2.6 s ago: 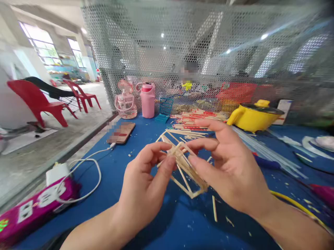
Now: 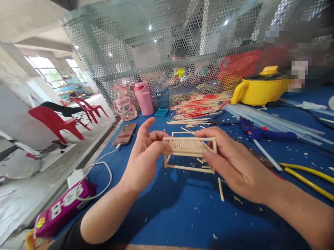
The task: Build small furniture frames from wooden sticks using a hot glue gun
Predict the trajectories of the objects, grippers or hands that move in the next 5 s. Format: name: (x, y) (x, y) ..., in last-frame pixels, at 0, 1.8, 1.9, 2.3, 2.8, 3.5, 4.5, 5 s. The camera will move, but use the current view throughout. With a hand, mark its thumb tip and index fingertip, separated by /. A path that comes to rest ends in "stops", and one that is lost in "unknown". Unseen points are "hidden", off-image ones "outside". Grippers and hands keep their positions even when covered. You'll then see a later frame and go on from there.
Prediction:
left hand: (167, 142)/(158, 119) (174, 150)/(172, 139) (174, 148)/(174, 142) (175, 147)/(172, 141) (173, 146)/(170, 138) (175, 146)/(174, 142) (174, 147)/(175, 143) (173, 144)/(173, 140)
right hand: (203, 152)/(195, 137) (207, 148)/(200, 126) (213, 151)/(208, 124) unknown

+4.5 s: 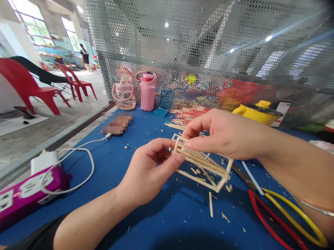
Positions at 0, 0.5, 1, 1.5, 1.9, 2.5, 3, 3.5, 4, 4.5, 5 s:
wooden stick furniture frame: (201, 162) (200, 160) (199, 161) (199, 160) (198, 161) (197, 156) (196, 158) (191, 148) (206, 147) (225, 150) (214, 148)
left hand: (186, 155)/(183, 149) (184, 151)/(181, 145) (185, 153)/(181, 148) (185, 152)/(181, 149) (184, 152)/(180, 149) (183, 149)/(179, 147) (183, 151)/(178, 148) (177, 142)/(172, 143) (199, 166)/(182, 161) (206, 142)/(212, 158) (209, 166)/(208, 168)
right hand: (184, 145)/(189, 151) (187, 144)/(187, 148) (185, 142)/(186, 149) (183, 142)/(184, 151) (179, 143)/(184, 150) (183, 137)/(181, 141) (180, 144)/(182, 150) (195, 131)/(192, 119) (205, 156)/(198, 154) (228, 151)/(228, 153) (222, 154)/(223, 157)

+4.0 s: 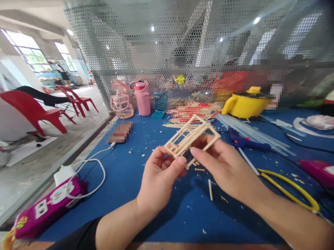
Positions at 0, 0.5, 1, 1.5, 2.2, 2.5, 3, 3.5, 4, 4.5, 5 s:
wooden stick furniture frame: (192, 140) (208, 141) (199, 140) (196, 141) (196, 142) (197, 142) (195, 142) (196, 142) (195, 143) (200, 137) (198, 133)
left hand: (186, 157)/(175, 155) (190, 137)/(199, 149) (197, 156)/(198, 158) (195, 157)/(194, 157) (197, 158)/(193, 160) (196, 157)/(193, 160) (197, 159)/(181, 139) (197, 159)/(182, 138) (194, 155)/(178, 144) (190, 154)/(191, 156) (193, 154)/(189, 150)
right hand: (190, 148)/(187, 148) (211, 141)/(212, 143) (205, 144)/(209, 147) (203, 145)/(206, 147) (202, 147)/(206, 148) (202, 147)/(206, 149) (199, 148)/(202, 149) (200, 148)/(203, 149) (199, 149)/(202, 149) (203, 147)/(206, 148) (202, 147)/(205, 148)

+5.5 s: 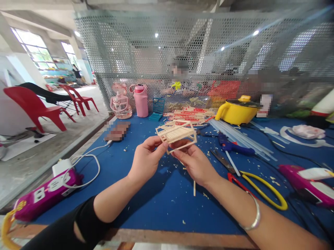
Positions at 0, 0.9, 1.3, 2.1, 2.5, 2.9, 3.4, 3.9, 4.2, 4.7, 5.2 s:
wooden stick furniture frame: (177, 136) (206, 102) (191, 114) (169, 135) (172, 136) (170, 141) (166, 139) (169, 141) (171, 142) (175, 144) (168, 144)
short wooden stick piece: hidden hidden hidden hidden (189, 157) (172, 137) hidden hidden hidden hidden (160, 137)
left hand: (170, 142)/(169, 139) (160, 150)/(160, 151) (168, 158)/(182, 156) (160, 136)/(161, 138) (165, 142)/(165, 138) (168, 144)/(170, 139) (166, 141)/(164, 136) (166, 147)/(164, 139) (162, 145)/(160, 140) (170, 140)/(172, 138) (166, 141)/(169, 138)
right hand: (175, 149)/(177, 146) (235, 147)/(217, 114) (219, 131)/(203, 118) (197, 167)/(194, 167) (193, 161)/(195, 167) (178, 142)/(172, 143) (174, 128)/(170, 128) (174, 131)/(172, 132) (176, 129)/(174, 130) (180, 125)/(179, 126) (169, 137)/(167, 138)

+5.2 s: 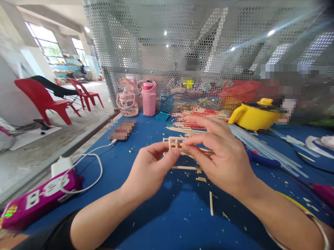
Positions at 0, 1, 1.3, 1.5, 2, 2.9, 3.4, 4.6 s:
short wooden stick piece: (176, 144) (187, 142) (175, 144) (176, 145) (176, 145) (175, 146) (177, 145) (175, 147)
left hand: (183, 148)/(186, 144) (181, 147)/(183, 144) (182, 149)/(185, 144) (179, 147)/(187, 144) (178, 148)/(186, 146) (175, 149)/(183, 142) (183, 155)/(189, 144) (181, 150)/(187, 144)
right hand: (187, 144)/(185, 145) (191, 142)/(189, 142) (186, 143)/(182, 145) (185, 144)/(182, 147) (184, 145)/(181, 148) (182, 146)/(179, 147) (185, 145)/(182, 145) (185, 146)/(179, 150)

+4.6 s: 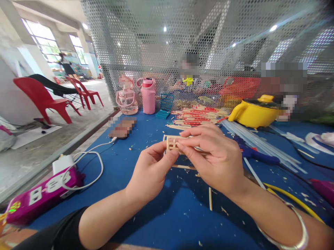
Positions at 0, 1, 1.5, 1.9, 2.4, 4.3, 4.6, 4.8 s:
wooden stick furniture frame: (185, 152) (184, 152) (184, 152) (183, 152) (183, 151) (185, 141) stops
blue hot glue gun: (255, 154) (255, 154) (255, 154) (255, 154) (255, 154) hidden (278, 107) (277, 129)
left hand: (181, 147)/(187, 140) (174, 142)/(181, 139) (178, 140)/(183, 142) (178, 139)/(183, 143) (174, 139)/(182, 140) (179, 154)/(171, 137) (180, 156)/(173, 139) (184, 158)/(171, 140)
right hand: (184, 142)/(179, 146) (181, 143)/(177, 145) (184, 144)/(177, 143) (188, 148)/(182, 139) (181, 143)/(180, 146) unknown

